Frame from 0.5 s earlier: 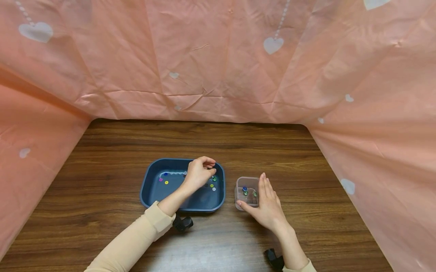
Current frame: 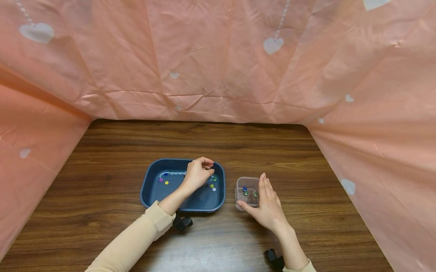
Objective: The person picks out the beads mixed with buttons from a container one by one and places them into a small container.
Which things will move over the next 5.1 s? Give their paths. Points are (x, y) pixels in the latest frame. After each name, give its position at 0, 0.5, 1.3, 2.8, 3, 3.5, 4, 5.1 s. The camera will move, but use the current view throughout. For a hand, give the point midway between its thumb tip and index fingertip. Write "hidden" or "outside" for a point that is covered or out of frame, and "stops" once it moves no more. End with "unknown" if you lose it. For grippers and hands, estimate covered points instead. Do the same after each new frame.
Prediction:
left hand: (218, 167) (217, 169) (218, 170) (213, 175) (213, 175) (213, 178) (213, 178) (215, 173)

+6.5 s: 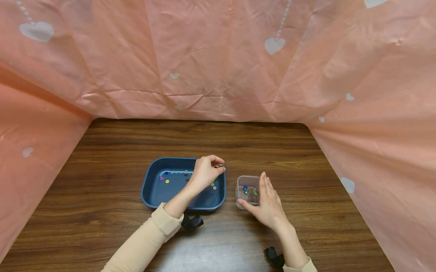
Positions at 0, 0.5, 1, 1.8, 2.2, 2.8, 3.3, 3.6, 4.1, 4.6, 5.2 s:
clear greenish glass bead: (224, 166) (228, 168) (233, 171) (243, 177) (250, 179) (257, 184) hidden hidden hidden hidden hidden
left hand: (229, 166) (234, 168) (238, 172) (248, 177) (255, 179) (262, 184) (261, 180) (256, 175) (242, 168) (236, 165) (231, 164)

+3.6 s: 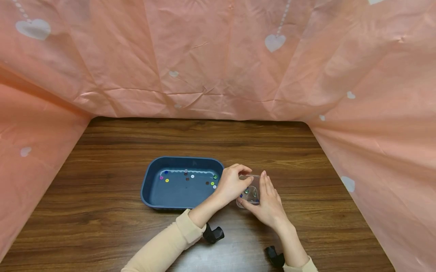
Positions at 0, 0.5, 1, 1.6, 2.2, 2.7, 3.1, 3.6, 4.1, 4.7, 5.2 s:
left hand: (257, 174) (242, 168) (236, 164) (231, 164) (225, 164) (222, 165) (222, 167) (222, 169) (223, 170) (222, 172) (221, 174)

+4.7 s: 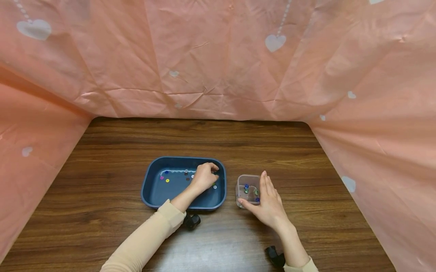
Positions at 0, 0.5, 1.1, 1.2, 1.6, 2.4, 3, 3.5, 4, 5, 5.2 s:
green glass bead: (217, 178) (217, 178) (217, 178) (217, 178) (217, 178) (217, 175) (214, 173) (214, 170) (223, 168) (242, 176) (245, 177)
left hand: (223, 172) (222, 174) (221, 177) (221, 177) (222, 178) (222, 175) (219, 173) (219, 171) (228, 168) (249, 176) (251, 176)

